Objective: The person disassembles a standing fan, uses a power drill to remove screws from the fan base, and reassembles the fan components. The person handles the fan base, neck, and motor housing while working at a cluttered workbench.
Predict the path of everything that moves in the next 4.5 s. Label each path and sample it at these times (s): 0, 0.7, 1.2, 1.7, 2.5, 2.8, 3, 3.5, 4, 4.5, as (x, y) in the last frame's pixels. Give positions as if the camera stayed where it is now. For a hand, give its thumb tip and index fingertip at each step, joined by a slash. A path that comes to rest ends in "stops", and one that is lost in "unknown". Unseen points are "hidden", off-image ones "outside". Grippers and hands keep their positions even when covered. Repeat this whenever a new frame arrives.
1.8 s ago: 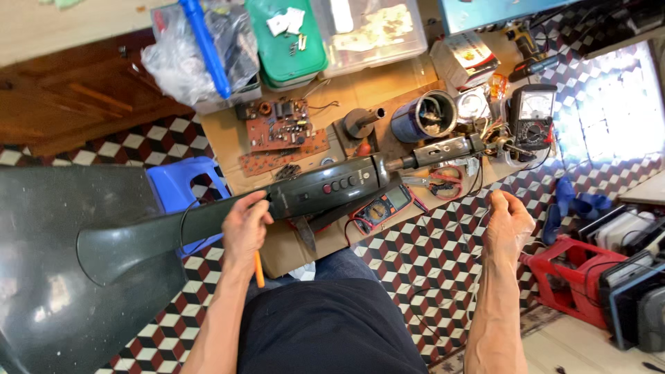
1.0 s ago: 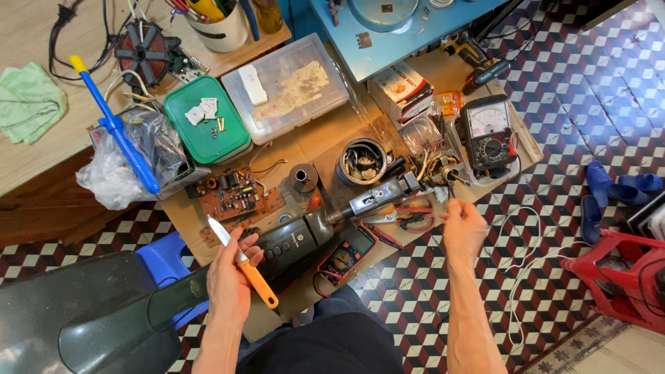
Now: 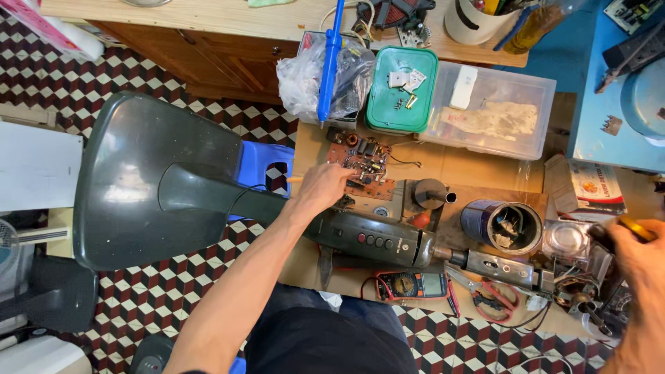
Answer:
orange-handled knife: (306, 180) (335, 192) stops
small black flashlight with yellow rim: (620, 231) (281, 253) (268, 239) (267, 231) (264, 238) (264, 234) (264, 235) (265, 234) (266, 236) (269, 239)
left hand: (344, 177)/(354, 171) (264, 271)/(264, 233) (247, 249)/(250, 223) (245, 242)/(238, 211) (245, 255)/(233, 220) (247, 248)/(236, 215) (247, 248)/(238, 215) (250, 249)/(240, 216) stops
right hand: (614, 222)/(629, 224) (283, 252)/(276, 244) (280, 266)/(292, 251) (288, 268)/(303, 261) (321, 231)/(333, 233) (329, 234)/(341, 236) (329, 234)/(342, 231) (326, 223)/(341, 226) (324, 222)/(344, 225) (332, 224)/(346, 231)

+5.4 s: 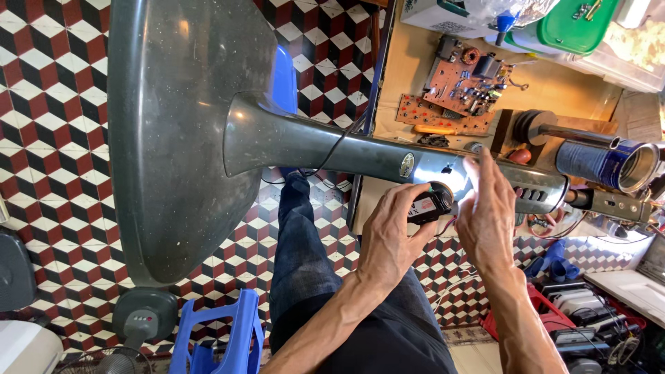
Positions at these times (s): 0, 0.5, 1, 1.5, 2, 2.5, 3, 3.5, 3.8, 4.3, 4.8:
dark green standing fan: (390, 161) (390, 161) (390, 161) (390, 161) (390, 161) (369, 143) (331, 151) (347, 133) (329, 120) (248, 127) (207, 190)
small black flashlight with yellow rim: (429, 203) (430, 202) (431, 198) (540, 95) (560, 59) (550, 52) stops
left hand: (435, 223)/(423, 187) (437, 220)/(425, 185) (436, 217)/(437, 180) (577, 111)/(585, 71) (573, 76)/(604, 46) (414, 149)/(427, 100) (305, 134)/(316, 128) (306, 114)/(324, 119) (283, 106)/(314, 113) (220, 123)/(246, 136) (201, 226)/(69, 194)
right hand: (479, 201)/(488, 150) (470, 208)/(482, 160) (465, 227)/(478, 199) (513, 270)/(510, 256) (545, 258)/(533, 249) (597, 179)/(571, 167) (587, 175)/(569, 166) outside outside unknown

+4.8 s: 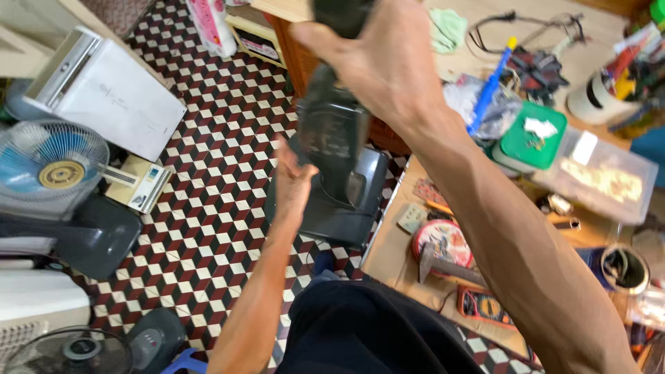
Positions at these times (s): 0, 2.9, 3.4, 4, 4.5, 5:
dark green standing fan: (332, 140) (398, 157) stops
yellow and black cordless drill: outside outside outside outside outside (559, 327)
right hand: (300, 29)/outside outside outside outside outside (539, 335)/(527, 299)

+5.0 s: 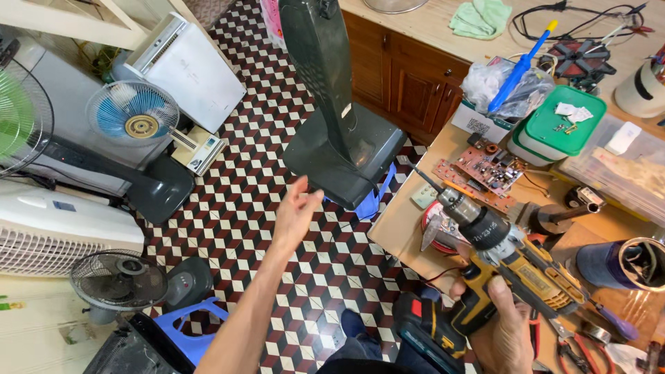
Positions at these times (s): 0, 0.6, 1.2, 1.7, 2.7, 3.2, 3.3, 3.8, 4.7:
yellow and black cordless drill: (509, 272) (392, 153) (385, 150) (376, 133) (378, 137) stops
left hand: (322, 193)/(304, 177) (297, 28)/outside (300, 18)/outside (310, 19)/outside (315, 27)/outside (312, 24)/outside (315, 24)/outside (314, 25)/outside (310, 23)/outside
right hand: (487, 274)/(486, 248) (375, 154)/(376, 149) (368, 151)/(371, 148) (361, 135)/(364, 130) (361, 141)/(362, 139) stops

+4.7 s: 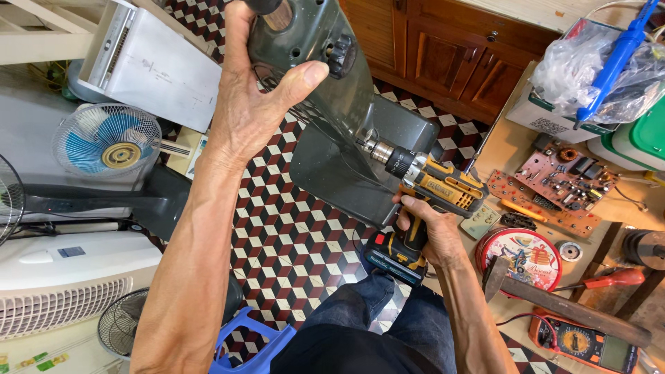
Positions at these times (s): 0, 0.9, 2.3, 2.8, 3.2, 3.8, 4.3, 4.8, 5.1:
dark green standing fan: (335, 106) (349, 98) (352, 102) (352, 99) (352, 95) stops
yellow and black cordless drill: (431, 197) (451, 210) (444, 163) (442, 167) (442, 161) stops
left hand: (323, 79)/(280, 5) (317, 68)/outside (306, 101)/(244, 56) (232, 18)/outside (233, 18)/outside (235, 20)/outside (236, 17)/outside (235, 22)/outside (241, 19)/outside
right hand: (405, 202)/(404, 191) (420, 211)/(415, 200) (421, 172)/(416, 162) (413, 172)/(409, 163) stops

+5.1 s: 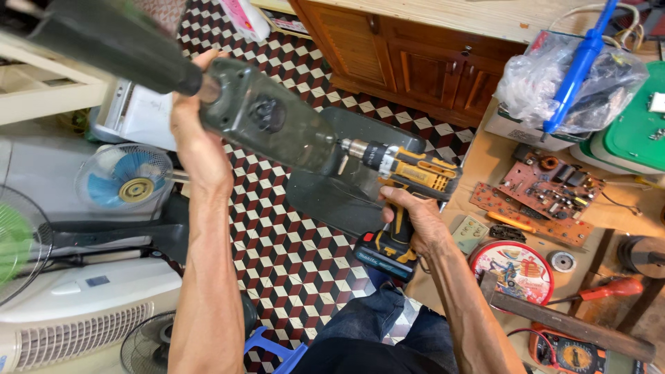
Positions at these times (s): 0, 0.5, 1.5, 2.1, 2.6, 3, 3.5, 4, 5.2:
dark green standing fan: (303, 135) (302, 141) (295, 152) (324, 137) (304, 140) (306, 140) (315, 143) (322, 141) (322, 141)
yellow and black cordless drill: (410, 185) (425, 182) (428, 204) (446, 194) (445, 247) (447, 251) (444, 257) (420, 228) (419, 228)
left hand: (186, 88)/(217, 57) (270, 163)/(264, 90) (277, 175)/(278, 96) (283, 162)/(295, 151) (250, 125)/(278, 123) (264, 143)/(282, 134) (280, 173)/(286, 157) (286, 170)/(293, 159) (287, 173)/(292, 157)
right hand: (385, 192)/(387, 188) (404, 187)/(400, 183) (412, 205)/(407, 193) (420, 200)/(420, 196) (415, 251)/(411, 239) (416, 257)/(411, 244) (412, 262)/(408, 251) (388, 235)/(387, 229) (390, 235)/(392, 230)

